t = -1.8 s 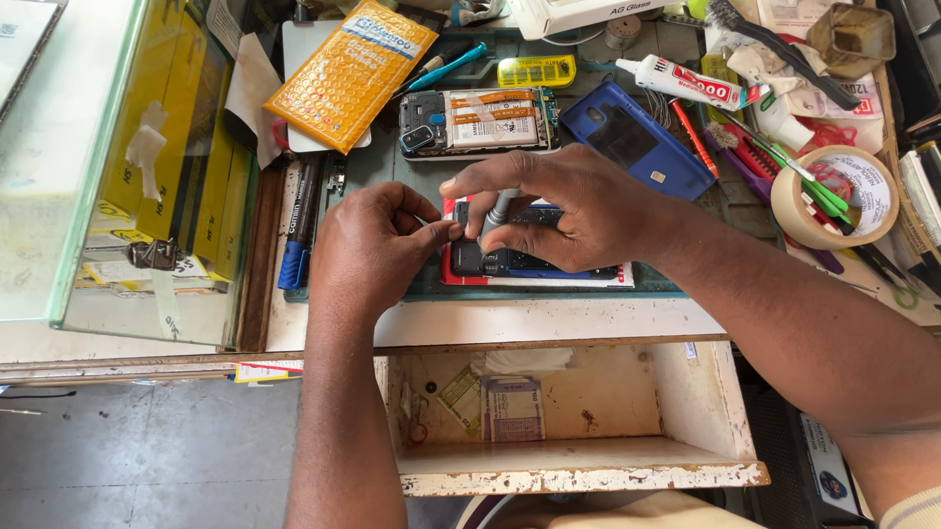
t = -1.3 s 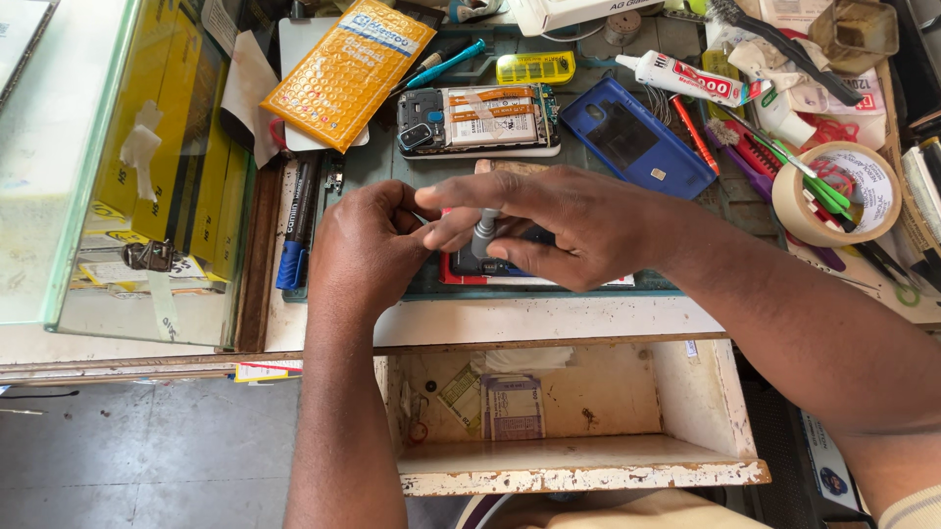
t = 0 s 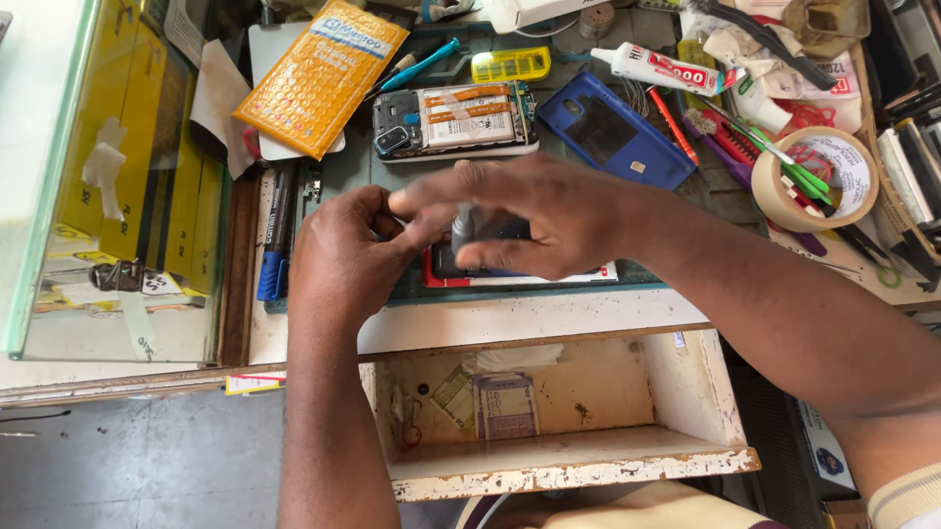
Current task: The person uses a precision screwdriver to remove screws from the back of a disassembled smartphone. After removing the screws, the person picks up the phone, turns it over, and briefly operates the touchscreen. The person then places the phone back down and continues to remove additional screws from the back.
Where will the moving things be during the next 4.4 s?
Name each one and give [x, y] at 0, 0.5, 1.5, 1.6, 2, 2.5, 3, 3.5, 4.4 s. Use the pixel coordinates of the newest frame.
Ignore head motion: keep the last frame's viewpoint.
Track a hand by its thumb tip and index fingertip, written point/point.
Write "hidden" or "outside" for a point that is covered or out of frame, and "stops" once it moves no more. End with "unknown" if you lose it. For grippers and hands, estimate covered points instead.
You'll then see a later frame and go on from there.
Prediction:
grey precision screwdriver: [462, 226] [530, 111] [538, 121] [540, 116] [536, 115] [525, 113] [523, 117] [511, 113] [505, 113]
left hand: [429, 233]/[404, 224] [437, 232]/[410, 220] [442, 227]/[422, 213] [441, 227]/[422, 212] [442, 222]/[426, 211] [441, 215]/[428, 206] [442, 206]/[428, 198] [461, 205]/[450, 176] [453, 189]/[445, 180]
right hand: [465, 264]/[413, 208] [506, 139]/[483, 62] [523, 153]/[487, 101] [525, 149]/[492, 98] [520, 149]/[487, 95] [507, 151]/[486, 90] [503, 156]/[481, 93] [496, 144]/[484, 57] [494, 147]/[487, 54]

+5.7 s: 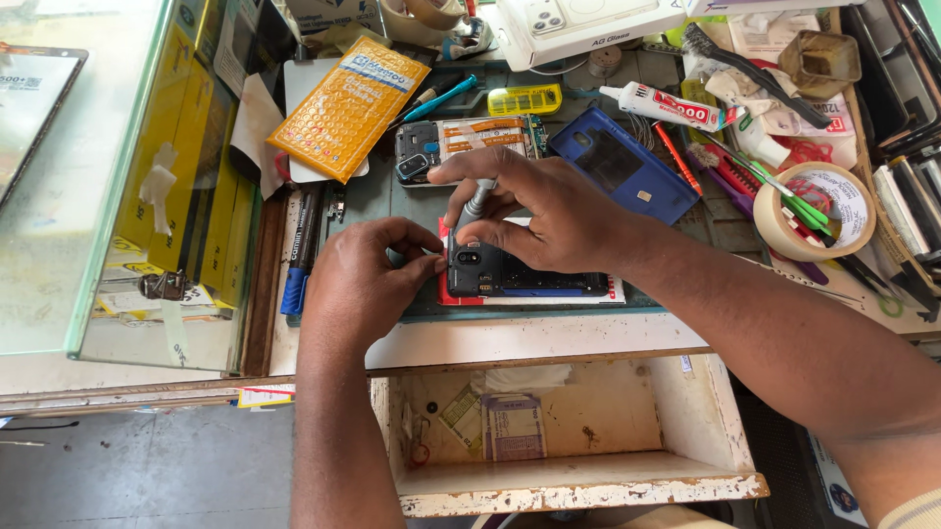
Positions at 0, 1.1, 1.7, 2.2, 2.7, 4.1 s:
grey precision screwdriver: [472, 210] [451, 233] [454, 237] [453, 245] [457, 238] [527, 218]
left hand: [443, 263]/[431, 246] [439, 260]/[425, 239] [436, 262]/[426, 234] [434, 258]/[415, 245] [434, 261]/[425, 237] [471, 319]/[465, 209]
right hand: [465, 239]/[438, 171] [444, 263]/[402, 201] [441, 276]/[402, 217] [442, 290]/[405, 233] [446, 275]/[415, 217] [538, 296]/[519, 209]

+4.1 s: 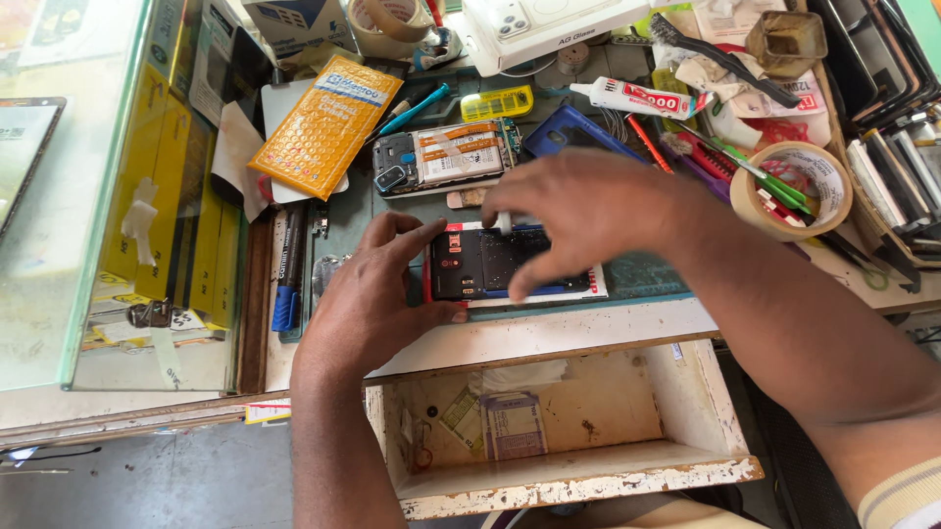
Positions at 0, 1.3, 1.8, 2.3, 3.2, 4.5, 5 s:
grey precision screwdriver: [504, 222] [561, 96] [590, 94] [586, 94] [576, 108] [569, 102] [579, 88]
black and blue smartphone without back cover: [504, 264] [495, 113] [483, 123] [483, 123] [470, 124] [467, 128] [466, 119]
left hand: [458, 325]/[444, 218] [582, 206]/[440, 70] [531, 192]/[465, 104] [536, 197]/[451, 108] [518, 202]/[451, 107] [528, 188]/[415, 108] [550, 209]/[406, 91]
right hand: [521, 298]/[498, 213] [549, 144]/[517, 130] [521, 131]/[506, 114] [521, 139]/[519, 136] [513, 142]/[500, 131] [515, 146]/[504, 116] [518, 126]/[502, 102]

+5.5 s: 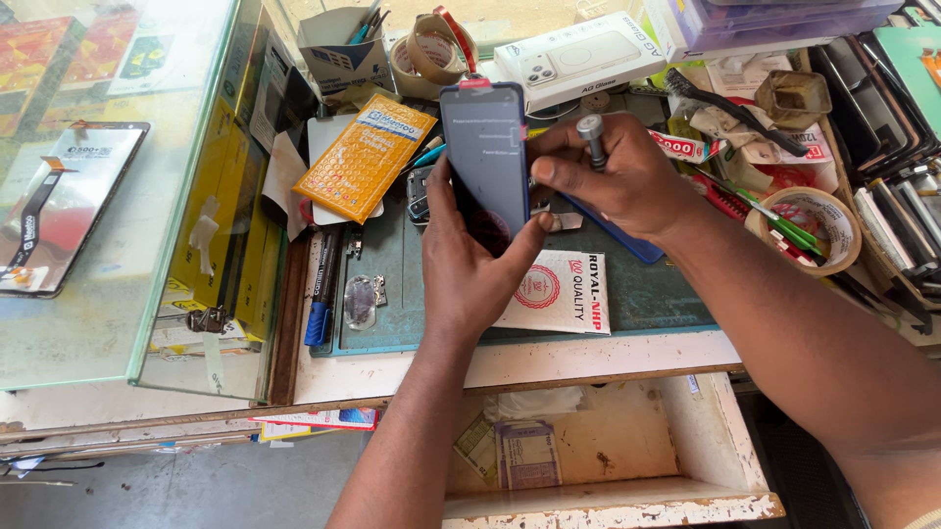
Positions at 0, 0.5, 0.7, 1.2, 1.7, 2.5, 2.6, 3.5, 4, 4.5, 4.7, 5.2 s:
grey precision screwdriver: [594, 144] [594, 146] [593, 145] [585, 140] [585, 205] [557, 232] [560, 228] [554, 231] [551, 239] [555, 222] [585, 161] [574, 157]
black and blue smartphone without back cover: [487, 166] [491, 178] [488, 177] [484, 168] [486, 183] [480, 185] [479, 184] [470, 185] [470, 186] [468, 188] [469, 192] [475, 192]
left hand: [544, 221]/[453, 145] [544, 227]/[480, 153] [547, 228]/[476, 154] [549, 225]/[456, 157] [401, 190]/[457, 155] [391, 189]/[450, 156] [387, 189]/[448, 155] [384, 192]/[439, 159] [386, 190]/[443, 161] [388, 188]/[445, 162] [405, 185]/[446, 166] [525, 222]/[468, 167]
right hand: [542, 168]/[527, 160] [535, 182]/[532, 178] [534, 184]/[531, 181] [540, 164]/[525, 163] [553, 212]/[525, 209] [546, 244]/[497, 224] [553, 242]/[498, 222] [545, 240]/[499, 224] [540, 253]/[499, 237] [534, 230]/[498, 214] [535, 172]/[528, 164] [522, 187]/[515, 185]

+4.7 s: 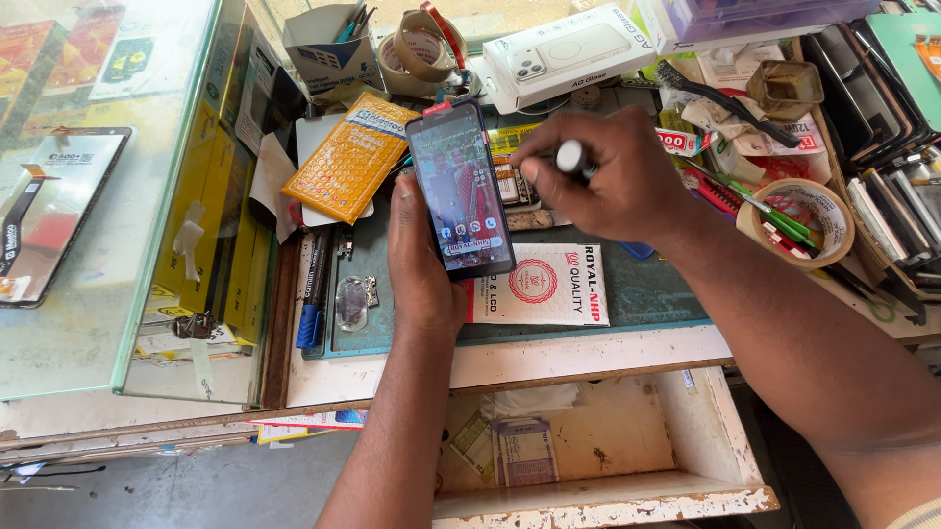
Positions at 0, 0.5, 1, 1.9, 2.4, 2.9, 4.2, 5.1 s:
grey precision screwdriver: [576, 159] [567, 153] [569, 161] [550, 184] [559, 161] [565, 165] [636, 119] hidden
black and blue smartphone without back cover: [460, 191] [466, 191] [465, 192] [464, 190] [468, 193] [478, 200] [461, 204] [449, 209]
left hand: [396, 185]/[437, 165] [516, 220]/[460, 166] [390, 187]/[445, 159] [382, 191]/[439, 158] [518, 222]/[456, 164] [533, 225]/[478, 171] [462, 212]/[474, 159] [411, 197]/[470, 157]
right hand: [527, 170]/[519, 162] [514, 186]/[507, 184] [520, 173]/[521, 171] [524, 193]/[491, 154] [516, 191]/[512, 198] [518, 199]/[519, 206] [632, 142]/[634, 103] [633, 125]/[632, 115]

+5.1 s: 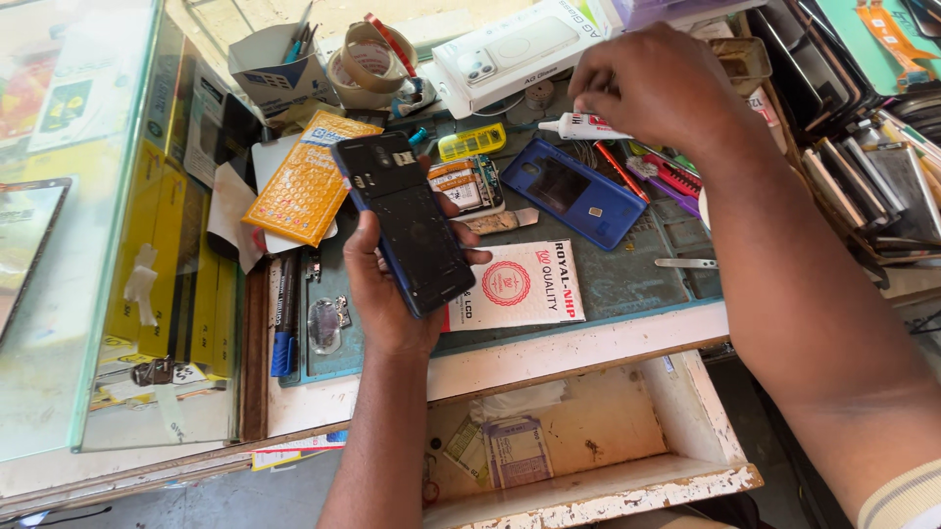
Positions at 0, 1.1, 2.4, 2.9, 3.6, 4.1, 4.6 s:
black and blue smartphone without back cover: [403, 222] [433, 208] [427, 220] [430, 218] [432, 243] [408, 252] [366, 246]
left hand: [359, 216]/[420, 166] [479, 225]/[379, 163] [480, 231]/[373, 176] [483, 227]/[375, 175] [441, 226]/[406, 180] [370, 233]/[420, 172] [308, 252]/[331, 177]
right hand: [586, 112]/[585, 102] [471, 215]/[462, 181] [462, 206]/[477, 167] [463, 195]/[491, 156] [472, 201]/[462, 184] [475, 202]/[467, 193] [441, 324]/[410, 223]

